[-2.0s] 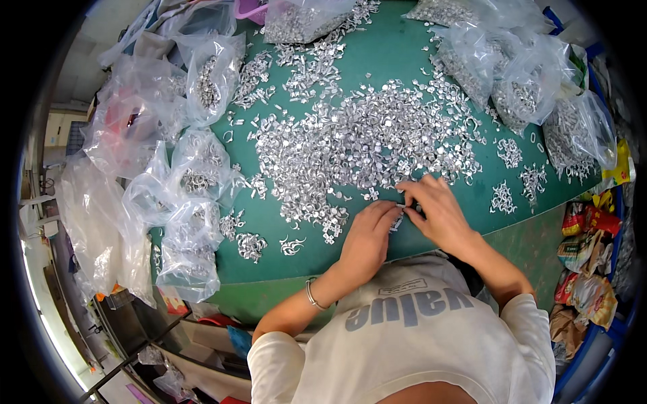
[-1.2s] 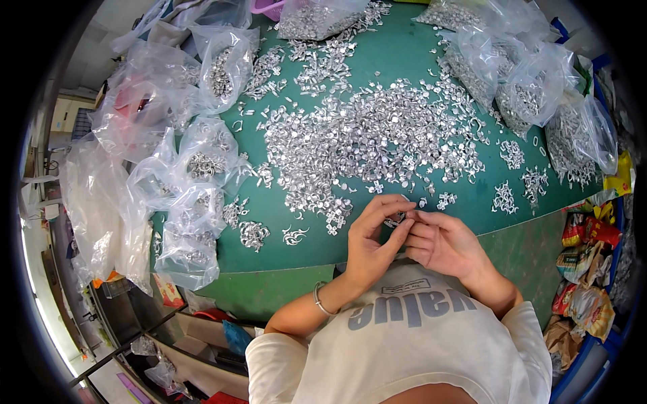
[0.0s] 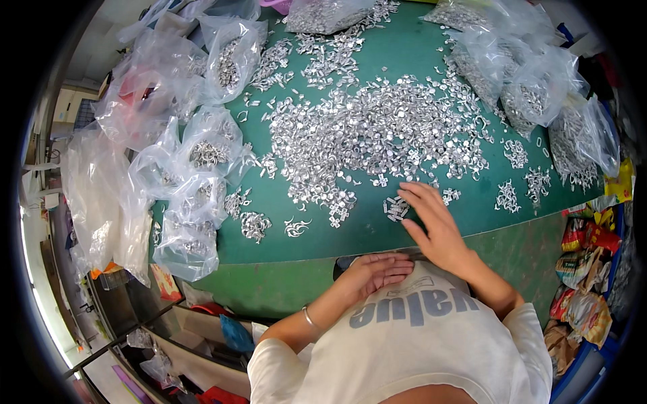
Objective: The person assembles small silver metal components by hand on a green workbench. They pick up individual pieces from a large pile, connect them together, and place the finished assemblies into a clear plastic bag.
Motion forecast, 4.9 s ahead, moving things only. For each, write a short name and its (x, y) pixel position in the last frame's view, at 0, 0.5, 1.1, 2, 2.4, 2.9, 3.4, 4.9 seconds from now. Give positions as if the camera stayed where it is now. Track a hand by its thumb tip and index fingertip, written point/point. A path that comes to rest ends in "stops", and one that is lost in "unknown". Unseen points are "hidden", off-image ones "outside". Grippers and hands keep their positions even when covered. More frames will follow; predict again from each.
small bunch of silver metal pieces: (396, 209) (384, 223) (372, 272) (486, 165) hidden hidden hidden hidden
left hand: (392, 256)/(406, 254) (388, 247)/(409, 245) (377, 257)/(386, 263) (496, 148)/(502, 151) (601, 103)/(593, 108) (442, 148)/(444, 120) (389, 181)/(405, 160) (379, 164)/(367, 136)
right hand: (408, 221)/(403, 195) (394, 253)/(384, 233) (419, 256)/(420, 267) (480, 214)/(486, 219) (477, 220)/(484, 219) (473, 204)/(474, 195) (452, 178)/(454, 163) (420, 158)/(417, 130)

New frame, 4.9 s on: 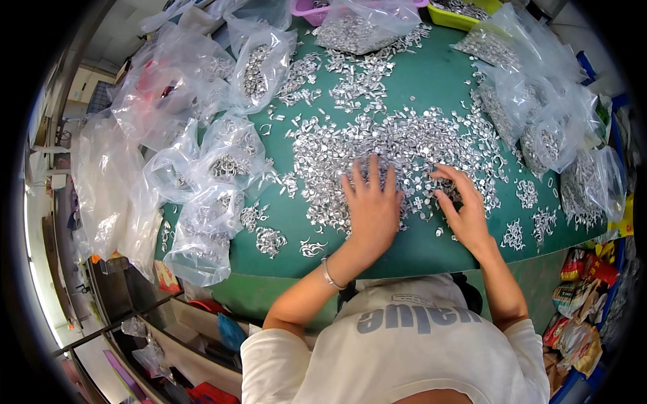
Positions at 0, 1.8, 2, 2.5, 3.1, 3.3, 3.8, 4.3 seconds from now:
left hand: (397, 193)/(389, 165) (364, 197)/(362, 191) (360, 204)/(359, 198) (260, 214)/(257, 207) (247, 229)/(243, 217) (245, 222)/(236, 210) (258, 246)/(252, 231) (283, 249)/(262, 235)
right hand: (438, 194)/(439, 167) (431, 177)/(429, 167) (423, 179)/(420, 169) (432, 187)/(432, 179) (301, 222)/(288, 204) (282, 211)/(268, 195) (286, 225)/(270, 220) (283, 249)/(267, 232)

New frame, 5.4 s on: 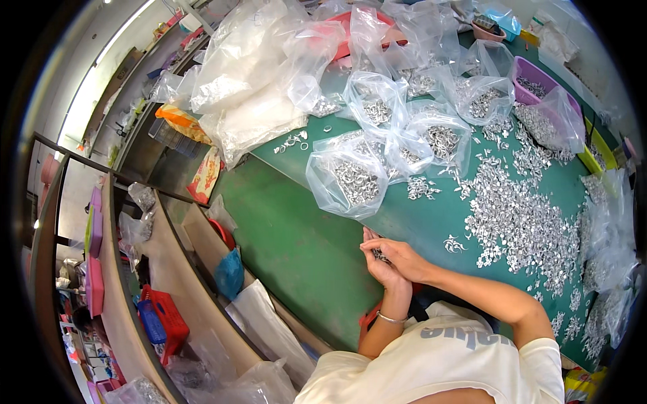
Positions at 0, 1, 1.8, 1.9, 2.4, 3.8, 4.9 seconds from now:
bunch of thin silver metal pieces: (421, 188) (421, 188) (411, 189) (409, 193) (394, 215) (410, 184) (397, 166)
left hand: (361, 249)/(358, 234) (342, 175)/(343, 161) (370, 235)/(351, 222) (369, 235)/(351, 222) (368, 237)/(352, 224) (399, 173)/(404, 162) (378, 160)/(385, 152)
right hand: (380, 249)/(364, 248) (437, 187)/(436, 179) (406, 200)/(413, 176) (405, 203)/(412, 180) (396, 231)/(393, 208) (462, 201)/(456, 188) (416, 160)/(419, 160)

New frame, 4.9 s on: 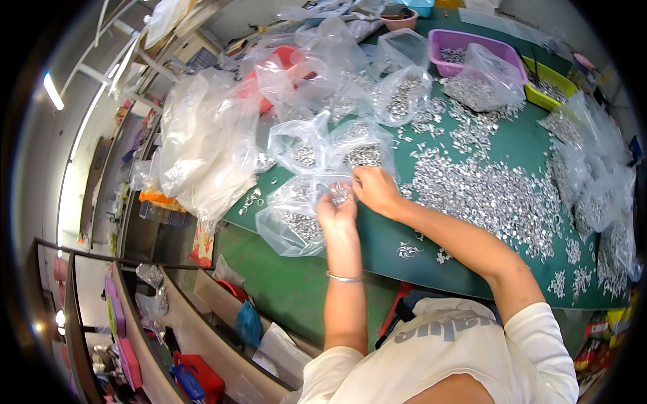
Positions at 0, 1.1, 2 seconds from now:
left hand: (323, 192)/(327, 182) (459, 244)/(460, 209) (459, 253)/(470, 231)
right hand: (352, 183)/(355, 181) (479, 238)/(480, 206) (486, 251)/(485, 225)

